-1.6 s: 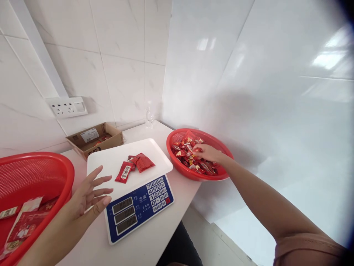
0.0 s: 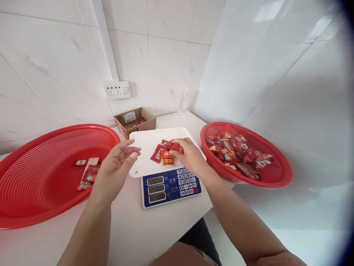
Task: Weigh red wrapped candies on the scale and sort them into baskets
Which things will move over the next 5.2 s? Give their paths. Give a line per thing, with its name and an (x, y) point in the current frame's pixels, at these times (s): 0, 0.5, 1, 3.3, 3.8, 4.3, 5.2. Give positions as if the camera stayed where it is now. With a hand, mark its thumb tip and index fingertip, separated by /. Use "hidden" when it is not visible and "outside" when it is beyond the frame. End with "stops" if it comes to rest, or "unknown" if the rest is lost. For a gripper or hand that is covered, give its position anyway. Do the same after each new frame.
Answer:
red plastic basket: (58, 172) (58, 172) (58, 172) hidden outside stops
slim red candy packet: (178, 148) (251, 173) (242, 164) hidden (218, 163) stops
right hand: (172, 150)/(170, 144) (247, 164)/(243, 157) (233, 158)/(230, 151) unknown

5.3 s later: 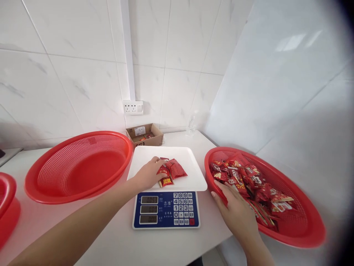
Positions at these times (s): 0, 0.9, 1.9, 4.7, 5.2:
red packet with white label: (160, 169) hidden (106, 152) stops
small yellow and red candy: (166, 182) (166, 182) (169, 180) (105, 160) (105, 160)
slim red candy packet: (220, 194) (173, 169) hidden hidden hidden
small dark red candy bar: hidden hidden hidden (240, 154) (170, 155)
left hand: (166, 173)/(168, 164) (123, 150)/(128, 148) (129, 169)/(137, 159) (142, 175)/(141, 162) (148, 182)/(151, 167)
right hand: (215, 192)/(214, 182) (175, 174)/(170, 164) (169, 183)/(159, 175) (240, 166)/(240, 161) (169, 166)/(172, 161)

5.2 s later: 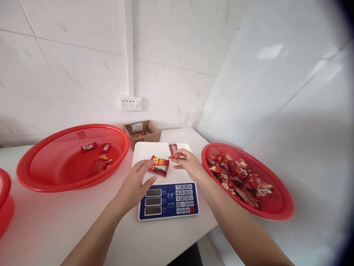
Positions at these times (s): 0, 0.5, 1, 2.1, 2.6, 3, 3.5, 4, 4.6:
small dark red candy bar: (174, 150) (175, 162) stops
small red and white candy: (176, 157) (185, 163) (177, 174) stops
red packet with circle pattern: hidden hidden hidden hidden hidden hidden (174, 184) (152, 169) (153, 172)
puffy red candy with gold emblem: hidden hidden hidden hidden hidden (233, 158) (178, 182) (176, 172) (167, 173)
left hand: (155, 175)/(155, 162) (159, 180)/(159, 171) (162, 183)/(164, 171) (150, 177)/(150, 164) (152, 179)/(152, 167) (154, 178)/(154, 168) (175, 190)/(171, 168) (152, 173)/(154, 159) (152, 173)/(154, 159)
right hand: (173, 160)/(175, 155) (184, 166)/(179, 164) (211, 163)/(210, 154) (218, 173)/(214, 168) (218, 177)/(213, 166) (233, 162)/(231, 160) (178, 182)/(173, 176) (185, 169)/(175, 162) (185, 173)/(182, 162)

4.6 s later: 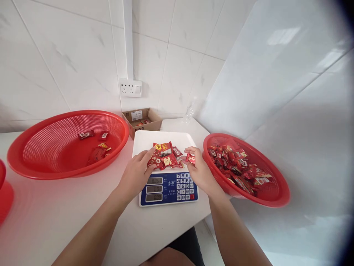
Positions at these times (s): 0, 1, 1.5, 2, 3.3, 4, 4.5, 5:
red packet with circle pattern: (154, 160) (155, 158) (155, 158) (155, 158) (155, 158) (155, 158) (155, 158) (161, 164)
puffy red candy with gold emblem: (168, 160) (168, 160) (168, 160) (168, 160) (155, 171) (144, 177) (152, 182) hidden
right hand: (187, 162)/(185, 151) (216, 171)/(215, 164) (218, 174)/(218, 167) stops

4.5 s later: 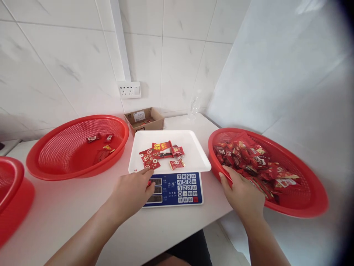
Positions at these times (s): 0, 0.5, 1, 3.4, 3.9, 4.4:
red packet with circle pattern: (149, 159) (155, 165) (158, 165) hidden hidden (93, 233)
puffy red candy with gold emblem: (149, 183) hidden hidden hidden hidden (79, 255)
red candy with round white label: hidden hidden hidden (242, 153) (189, 154) (152, 161)
left hand: (150, 180)/(152, 175) (156, 165)/(156, 160) (157, 161)/(151, 162) unknown
right hand: (224, 174)/(225, 167) (224, 174)/(225, 166) (224, 174)/(225, 166) (247, 152)/(239, 149) (200, 145)/(196, 144) (219, 168)/(217, 162)

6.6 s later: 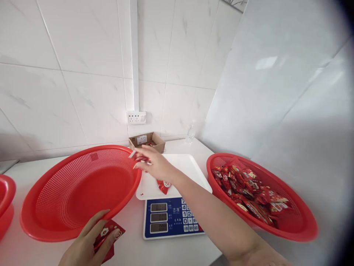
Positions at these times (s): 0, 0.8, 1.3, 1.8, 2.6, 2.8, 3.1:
large red packet with yellow print: (142, 158) (96, 175) stops
red packet with circle pattern: (109, 234) (110, 227) (114, 210) (176, 176) stops
puffy red candy with gold emblem: (107, 252) (106, 245) (110, 227) (156, 185) (166, 162) (167, 160) (171, 160)
red candy with round white label: (164, 185) (160, 164) (74, 195) (74, 195) (74, 195) (74, 195) hidden
left hand: (113, 230)/(112, 223) (113, 222)/(114, 220) (114, 203)/(116, 203) (161, 171)/(157, 172) (171, 177)/(169, 162) (173, 176)/(169, 162) (179, 184)/(179, 168)
right hand: (140, 165)/(135, 152) (153, 168)/(155, 165) (119, 196)/(116, 181) (180, 172)/(177, 172) (209, 184)/(200, 175) (224, 182)/(214, 173) (239, 194)/(226, 180)

